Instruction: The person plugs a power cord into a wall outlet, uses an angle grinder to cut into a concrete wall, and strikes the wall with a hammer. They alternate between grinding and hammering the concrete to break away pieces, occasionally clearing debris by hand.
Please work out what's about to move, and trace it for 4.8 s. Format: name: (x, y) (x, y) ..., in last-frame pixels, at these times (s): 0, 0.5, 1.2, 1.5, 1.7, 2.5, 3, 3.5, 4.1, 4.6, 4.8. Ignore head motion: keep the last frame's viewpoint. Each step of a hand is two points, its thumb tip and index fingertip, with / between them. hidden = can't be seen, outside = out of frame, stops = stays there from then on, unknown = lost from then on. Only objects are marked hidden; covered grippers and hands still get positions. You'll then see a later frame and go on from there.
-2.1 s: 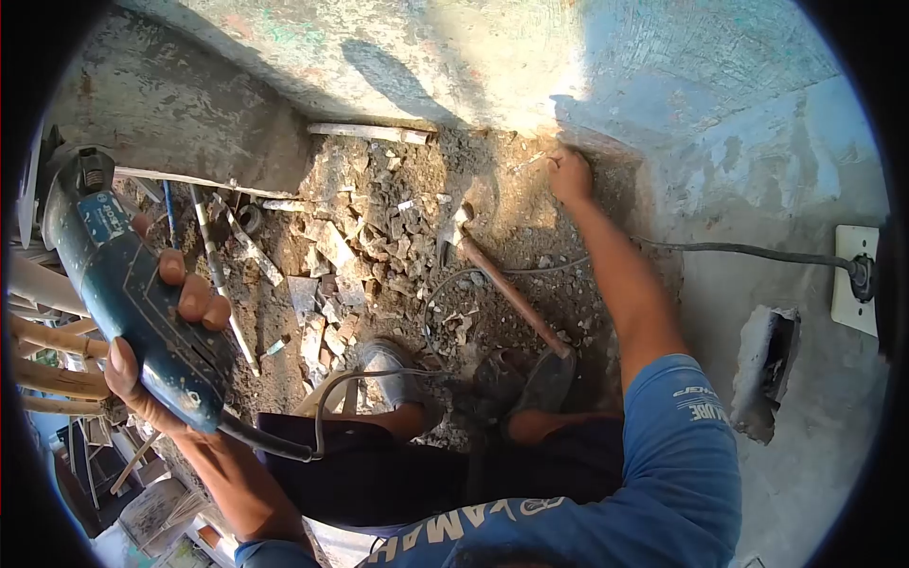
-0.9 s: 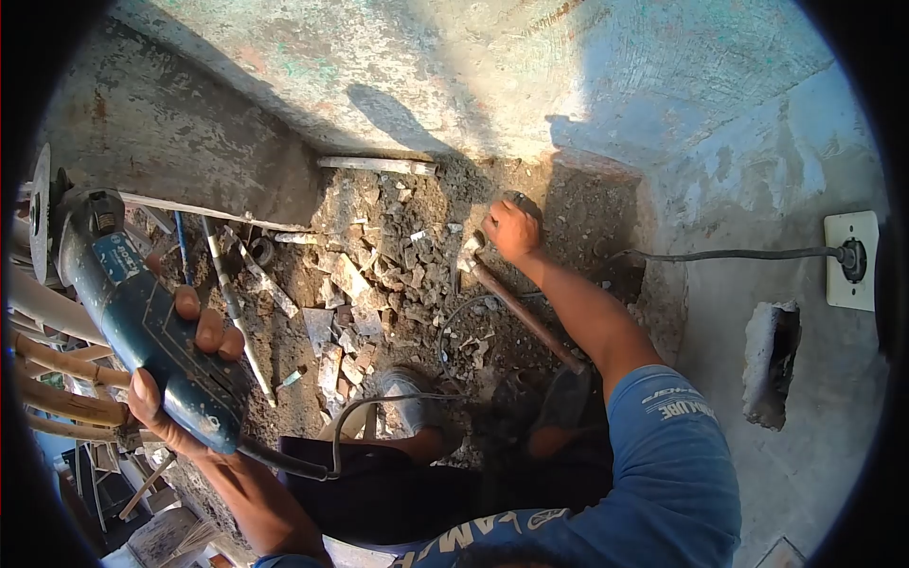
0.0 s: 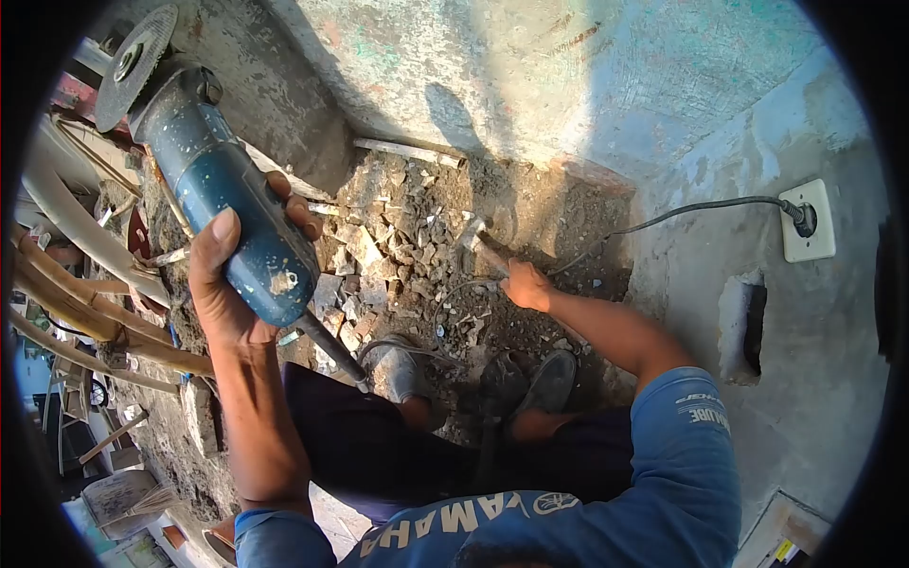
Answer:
blue angle grinder: (210, 173) (205, 181) (223, 177) (292, 167) (367, 199) (444, 263) (447, 275) stops
claw hammer with wooden handle: (520, 281) (487, 230) (527, 220) (517, 276) (534, 296) (551, 276) (548, 279) (512, 283) (538, 280) (545, 277) (550, 274)
left hand: (218, 216)/(264, 169) (209, 234)/(254, 163) (224, 224)/(262, 156) (320, 216)/(350, 189) (404, 229)/(408, 216) (478, 302)/(434, 286) (474, 307)/(443, 296) (524, 273)/(481, 258) (234, 373)/(236, 371) (288, 344)/(289, 335) (287, 338)/(291, 335)
right hand: (502, 283)/(512, 269) (481, 239)/(487, 225) (506, 225)/(521, 224) (511, 281)/(524, 274) (524, 308)/(535, 294) (548, 292)/(556, 276) (550, 295)/(560, 279) (543, 296)/(545, 278) (547, 294)/(551, 277) (548, 288)/(547, 273) (547, 279)/(547, 276)

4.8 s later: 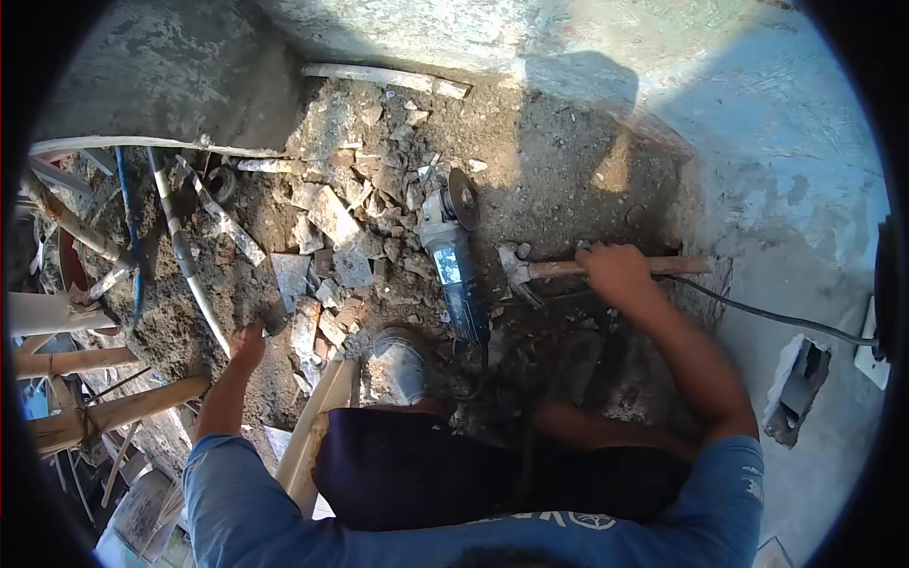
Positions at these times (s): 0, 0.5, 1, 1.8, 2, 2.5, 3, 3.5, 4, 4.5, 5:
claw hammer with wooden handle: (596, 267) (591, 218) (632, 207) (730, 185) (734, 179) (686, 204) (631, 235) (644, 247) (674, 244) (693, 253) (708, 261)
small chisel with teal grip: (264, 331) hidden hidden (508, 91) (541, 117) (599, 167) (587, 138) (591, 126) stops
left hand: (258, 336)/(261, 330) (271, 327)/(246, 306) (743, 470)/(759, 447) (535, 95)/(526, 80) (550, 120)/(543, 107) (595, 172)/(607, 163) (588, 151)/(603, 141) (592, 138)/(605, 122) (593, 141)/(602, 124) (588, 139)/(602, 123) (589, 135)/(600, 119)
right hand: (592, 271)/(591, 265) (619, 239)/(620, 224) (574, 219)/(581, 211) (696, 180)/(698, 185) (703, 171)/(704, 182) (663, 193)/(667, 194) (626, 222)/(624, 223) (655, 214)/(640, 222) (685, 222)/(667, 233) (700, 226)/(678, 234) (714, 234)/(690, 237)

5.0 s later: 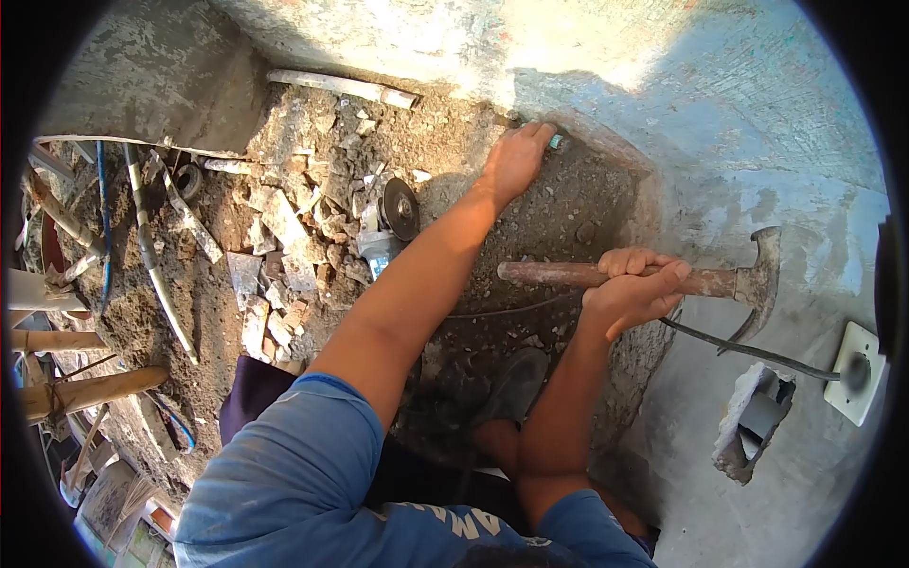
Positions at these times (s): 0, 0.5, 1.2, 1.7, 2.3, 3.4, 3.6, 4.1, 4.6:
claw hammer with wooden handle: (650, 278) (662, 277) (563, 250) (579, 257) (670, 260) (617, 263) (583, 257) (600, 250) (607, 256)
right hand: (658, 250)/(631, 252) (670, 245)/(637, 249) (572, 224)/(560, 241) (596, 213)/(581, 235) (689, 237)/(653, 248) (645, 242)/(622, 248) (593, 221)/(579, 240) (611, 219)/(595, 239) (624, 226)/(603, 244)

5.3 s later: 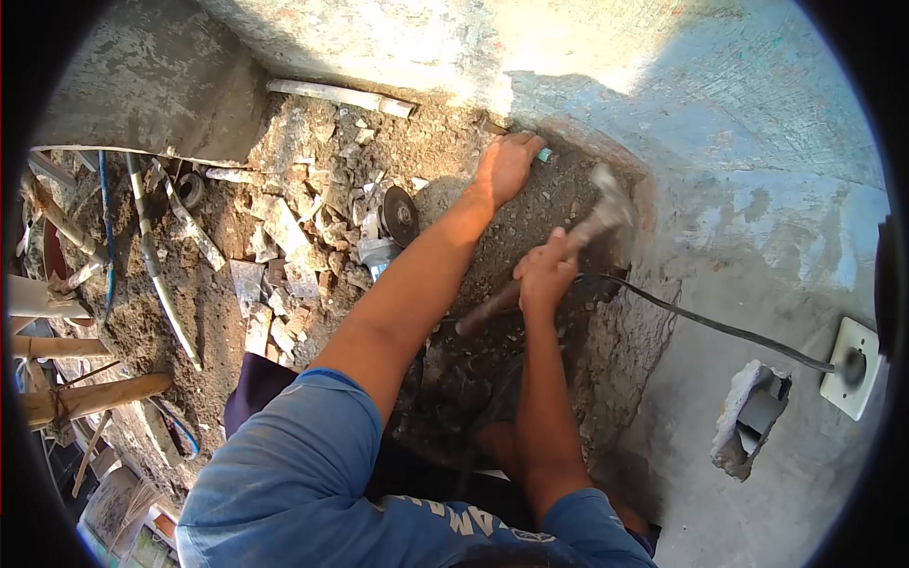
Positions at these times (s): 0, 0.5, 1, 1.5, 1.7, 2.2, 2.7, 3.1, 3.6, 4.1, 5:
claw hammer with wooden handle: (551, 260) (538, 262) (543, 260) (536, 264) (577, 270) (530, 248) (612, 264) (621, 283) (614, 281) (558, 268) (602, 277)
small chisel with teal grip: (525, 145) (523, 143) (519, 155) (517, 145) (526, 148) (504, 140) (548, 164) (552, 149) (554, 151) stops
left hand: (523, 155)/(539, 144) (522, 154)/(538, 138) (520, 162)/(536, 152) (519, 157)/(533, 143) (523, 159)/(539, 144) (509, 153)/(520, 138) (543, 179)/(564, 164) (550, 161)/(564, 147) stops
right hand: (585, 240)/(565, 255) (539, 226)/(534, 248) (548, 228)/(538, 249) (534, 237)/(529, 254) (588, 233)/(573, 252) (534, 223)/(527, 244) (630, 231)/(615, 251) (642, 249)/(617, 269) (623, 248)/(602, 262) (594, 244)/(577, 259) (618, 242)/(595, 262)

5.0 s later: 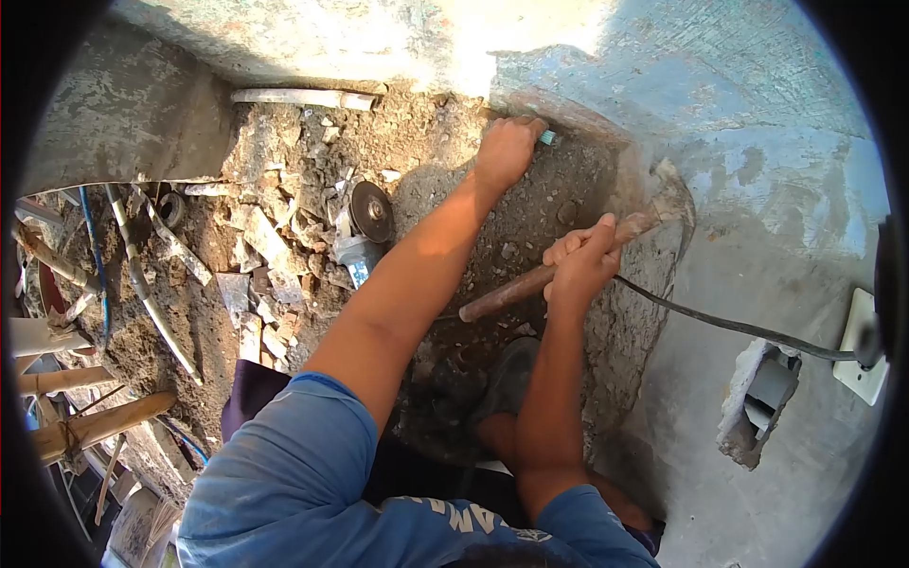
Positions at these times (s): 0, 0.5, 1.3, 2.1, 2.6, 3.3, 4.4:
claw hammer with wooden handle: (585, 256) (578, 252) (539, 233) (546, 229) (578, 231) (577, 224) (544, 219)
small chisel with teal grip: (528, 129) (531, 141) (527, 120) (514, 120) (528, 121) (528, 116) (520, 110)
left hand: (529, 136)/(540, 128) (526, 154)/(543, 139) (530, 126)/(541, 113) (530, 138)/(543, 124) (529, 129)/(541, 116) (538, 129)/(540, 111) (522, 123)/(535, 109)
right hand: (599, 217)/(577, 240) (587, 212)/(574, 232) (555, 199)/(540, 233) (558, 198)/(549, 224) (589, 199)/(571, 226) (585, 191)/(571, 218) (571, 187)/(557, 211)

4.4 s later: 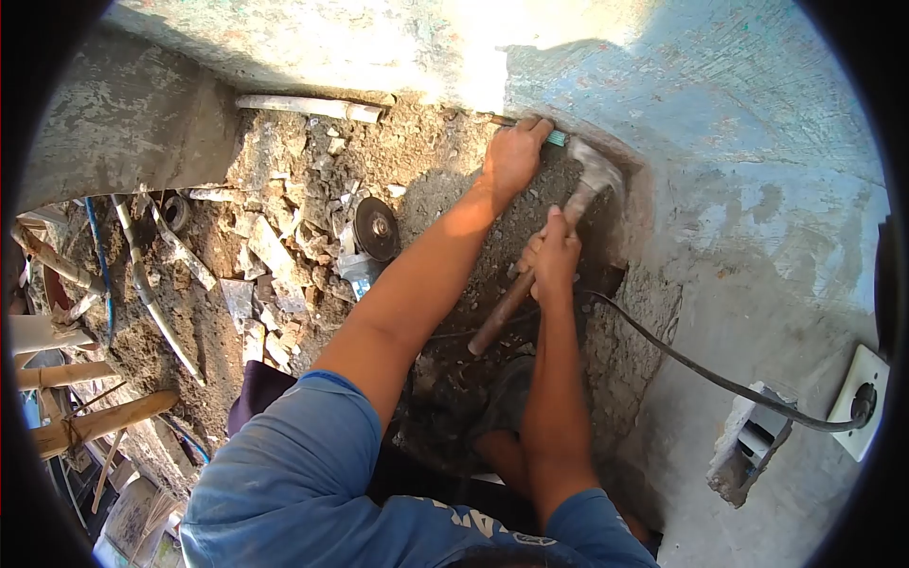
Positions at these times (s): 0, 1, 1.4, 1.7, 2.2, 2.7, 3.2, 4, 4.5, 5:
blue angle grinder: (361, 274) (361, 274) (361, 274) (361, 274) (361, 274) (361, 274) (361, 274) (407, 326) (552, 403) (536, 295)
claw hammer with wooden handle: (551, 246) (554, 243) (570, 244) (582, 251) (585, 262) (587, 275) (562, 269) (496, 364) stops
small chisel with teal grip: (533, 129) (532, 128) (534, 128) (536, 129) (525, 137) (549, 180) (533, 277) (533, 277) hidden hidden
left hand: (533, 143)/(548, 128) (535, 137)/(547, 125) (537, 135)/(549, 120) (541, 142)/(546, 130) (548, 142)/(537, 152) (568, 201)/(550, 206) (483, 273)/(458, 257) (419, 329)/(434, 311) (554, 450)/(576, 399) (559, 358)/(559, 315)
right hand: (581, 214)/(565, 238) (594, 211)/(577, 232) (575, 203)/(566, 228) (605, 215)/(587, 239) (608, 226)/(590, 250) (611, 230)/(595, 250) (561, 260)/(583, 254) (489, 305)/(515, 273) (546, 390)/(576, 317) (530, 264)/(580, 240)

